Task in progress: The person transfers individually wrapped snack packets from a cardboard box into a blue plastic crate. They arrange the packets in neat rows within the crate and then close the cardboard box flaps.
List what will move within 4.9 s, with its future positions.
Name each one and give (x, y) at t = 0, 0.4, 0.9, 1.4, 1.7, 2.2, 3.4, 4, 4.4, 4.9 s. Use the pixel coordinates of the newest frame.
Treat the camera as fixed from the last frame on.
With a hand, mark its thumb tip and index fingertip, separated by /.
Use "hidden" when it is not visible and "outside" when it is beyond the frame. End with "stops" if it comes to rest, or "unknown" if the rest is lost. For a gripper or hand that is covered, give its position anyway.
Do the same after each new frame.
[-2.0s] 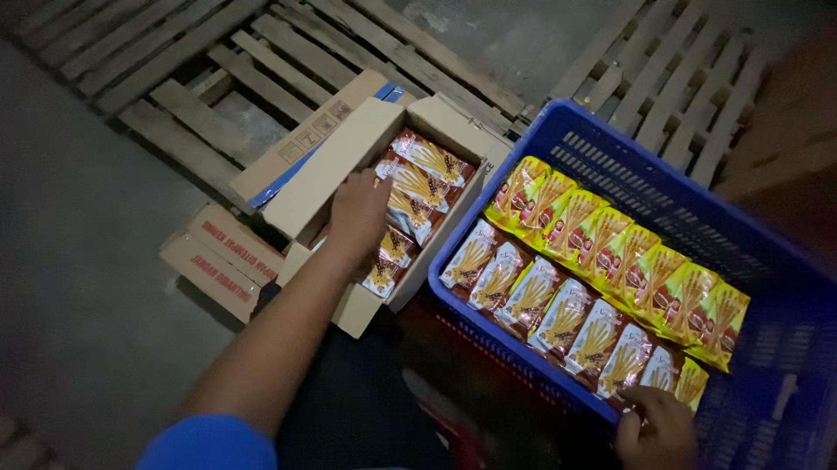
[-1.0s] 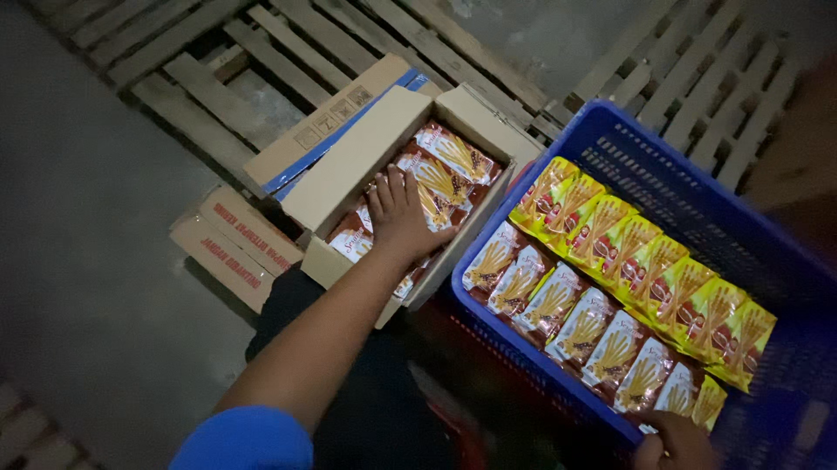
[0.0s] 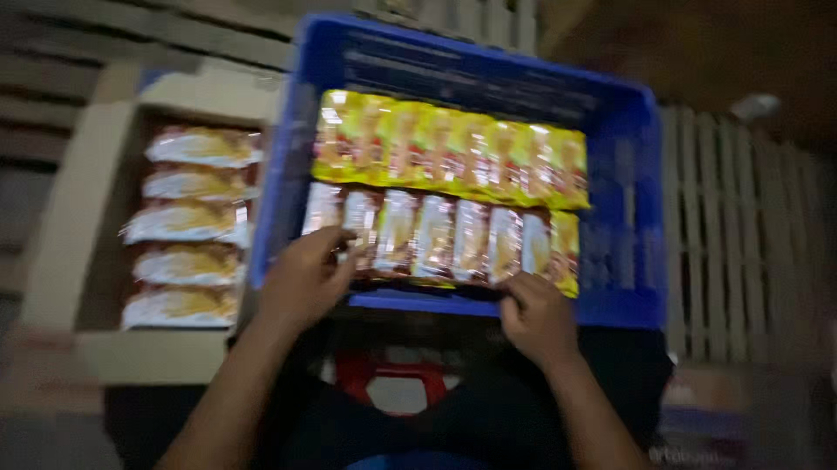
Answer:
brown and white snack packet: (535, 245) (535, 245) (532, 249) (545, 248) (581, 239) (500, 247) (169, 269) (206, 260) (203, 260) (211, 255)
left hand: (359, 252)/(358, 240) (360, 253)/(355, 253) (359, 247)/(351, 256) (354, 248)/(347, 255) (358, 247)/(351, 257) (364, 254)/(363, 245) (134, 298)/(128, 252) (161, 298)/(175, 260) (228, 270)/(149, 234) (253, 265)/(148, 244)
right hand: (512, 295)/(495, 292) (555, 262)/(558, 249) (514, 281)/(540, 256) (537, 279)/(563, 262) (571, 268)/(598, 257) (533, 291)/(532, 250) (488, 268)/(481, 247) (513, 262)/(505, 247) stops

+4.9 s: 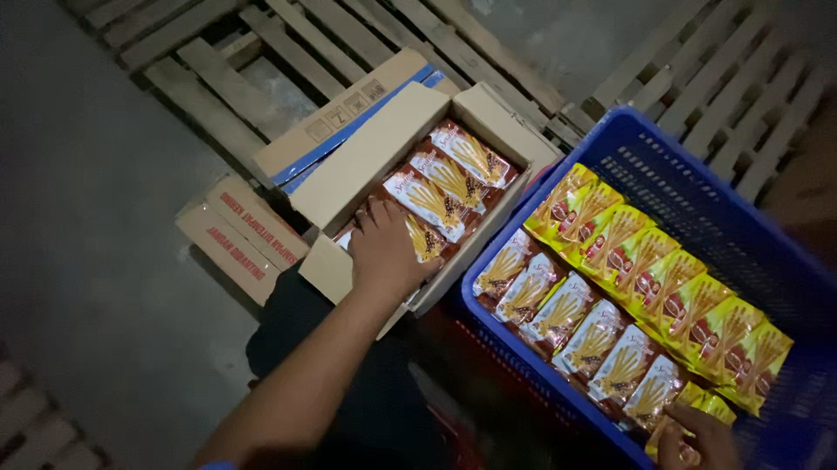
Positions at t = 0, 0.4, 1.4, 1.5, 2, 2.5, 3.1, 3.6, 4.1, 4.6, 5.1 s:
brown and white snack packet: (655, 393) (655, 393) (655, 393) (655, 393) (655, 393) (653, 400) (647, 402) (666, 392) (695, 408) (592, 401) (469, 298)
left hand: (442, 265)/(387, 201) (447, 261)/(385, 197) (527, 303)/(526, 303) (550, 314)/(548, 315) (553, 322)/(543, 309) (548, 313)/(533, 310) (535, 307)/(521, 306) (541, 307)/(527, 305) (552, 322)/(549, 310) (571, 407)/(627, 378) (429, 291)/(455, 268)
right hand: (674, 425)/(667, 409) (676, 427)/(667, 412) (684, 435)/(672, 414) (686, 436)/(673, 418) (722, 449)/(713, 436) (660, 421)/(668, 423) (676, 439)/(669, 421) (656, 430)/(690, 421) (720, 467)/(742, 428) (612, 456)/(629, 397) (645, 421)/(664, 392)

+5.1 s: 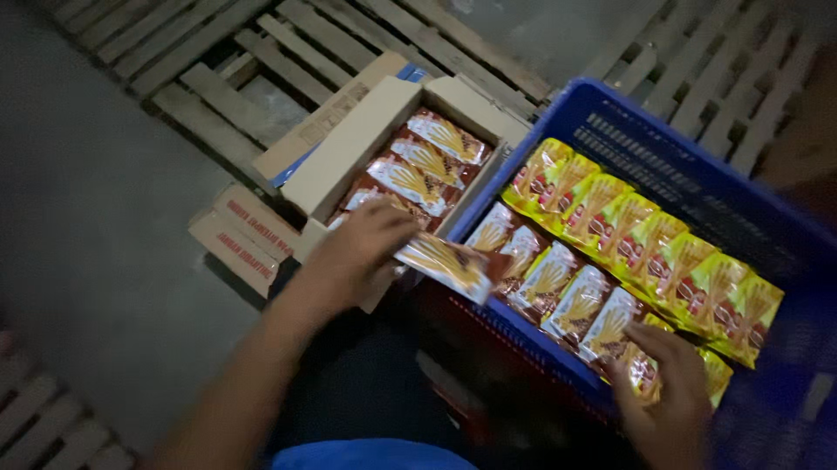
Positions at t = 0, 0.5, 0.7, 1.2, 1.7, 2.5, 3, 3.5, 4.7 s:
brown and white snack packet: (447, 265) (381, 231) (386, 236) (391, 251) (367, 240) (370, 243) (362, 235) stops
brown and white snack packet: (611, 329) (611, 329) (611, 329) (611, 329) (611, 329) (611, 329) (611, 329) (611, 329) (634, 332)
left hand: (402, 254)/(423, 230) (343, 219)/(363, 202) (348, 234)/(370, 208) (410, 259)/(385, 215) (406, 263)/(380, 217) (411, 255)/(354, 201) (420, 237)/(397, 208) (553, 287)/(555, 276) (533, 279)/(530, 279)
right hand: (615, 361)/(629, 331) (672, 374)/(677, 355) (668, 371)/(672, 352) (667, 371)/(667, 353) (667, 370)/(664, 351) (668, 371)/(665, 355) (680, 376)/(671, 365) (701, 388)/(696, 378) (646, 382)/(651, 358)

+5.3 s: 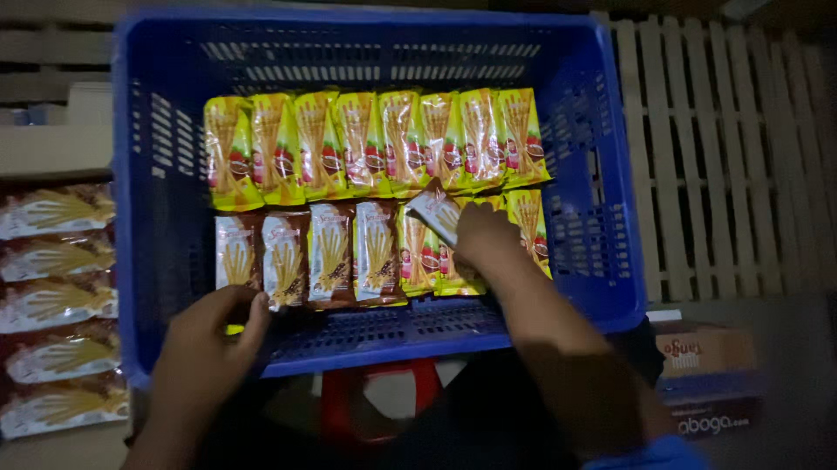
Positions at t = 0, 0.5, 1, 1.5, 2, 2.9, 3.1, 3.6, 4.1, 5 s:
brown and white snack packet: (438, 217) (400, 260) (293, 389) (215, 422) (28, 226) (69, 197) (77, 195) (74, 200) (43, 204) (43, 204)
left hand: (263, 302)/(263, 305) (265, 308)/(261, 300) (217, 453)/(215, 386) (155, 455)/(148, 414) outside (108, 205)/(4, 185) (128, 204)/(8, 183) (126, 205)/(10, 181) (118, 280)/(133, 258) (221, 300)/(225, 306)
right hand: (463, 266)/(472, 223) (444, 302)/(441, 248) (366, 395)/(327, 337) (290, 429)/(243, 380) (418, 283)/(421, 236) (415, 282)/(413, 252) (416, 280)/(412, 255) (409, 286)/(405, 262) (418, 290)/(417, 292) (376, 275)/(403, 247)

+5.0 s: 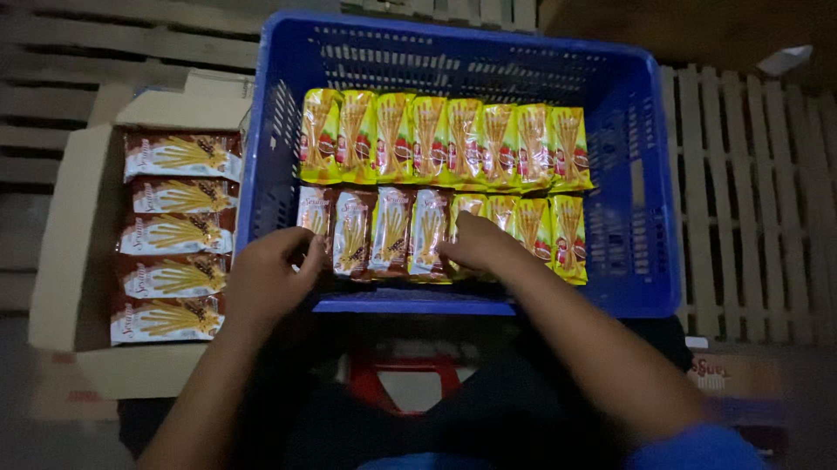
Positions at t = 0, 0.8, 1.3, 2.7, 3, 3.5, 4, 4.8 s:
brown and white snack packet: (429, 232) (441, 222) (471, 222) (230, 273) (168, 197) (194, 195) stops
left hand: (319, 241)/(319, 249) (321, 238)/(318, 249) (318, 233)/(315, 247) (176, 300)/(176, 254) (113, 235)/(116, 185) (145, 213)/(151, 170) (228, 189)/(125, 172) (198, 181)/(144, 164)
right hand: (435, 250)/(458, 232) (443, 262)/(468, 226) (491, 242)/(500, 221) (448, 288)/(441, 260) (470, 268)/(461, 254) (468, 265)/(455, 258) (463, 261)/(454, 261) (470, 260)/(461, 256)

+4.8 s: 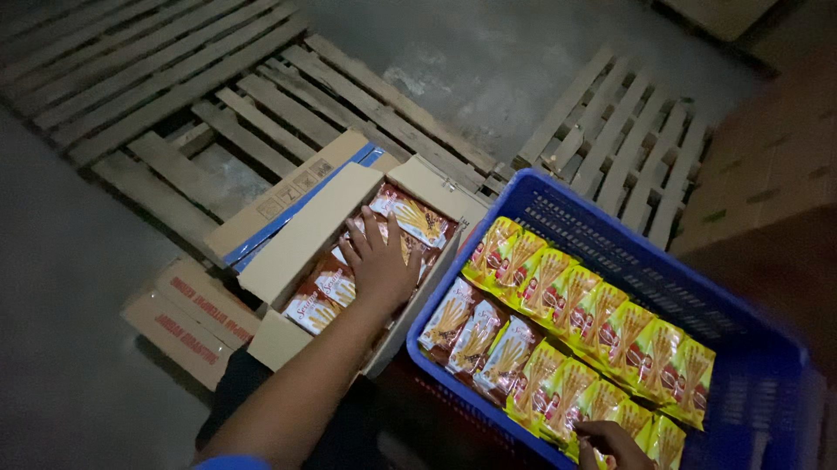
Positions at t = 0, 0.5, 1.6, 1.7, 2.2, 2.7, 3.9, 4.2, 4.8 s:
brown and white snack packet: (506, 359) (506, 359) (506, 359) (510, 356) (514, 352) (547, 352) (481, 447) (429, 392) (377, 265)
brown and white snack packet: (475, 337) (475, 337) (475, 337) (475, 337) (475, 337) (492, 346) (478, 342) stops
left hand: (419, 245)/(389, 213) (423, 245)/(392, 212) (442, 274)/(451, 269) (443, 275)/(452, 268) (447, 271)/(454, 267) (447, 273)/(454, 267) (442, 453)/(480, 419) (381, 393)/(407, 364) (338, 281)/(365, 234)
right hand: (584, 434)/(574, 424) (593, 437)/(576, 428) (531, 368)/(548, 359) (507, 365)/(545, 359) (496, 379)/(537, 354) (554, 381)/(583, 367) outside/(505, 438) (549, 447)/(556, 409) (610, 440)/(605, 424)

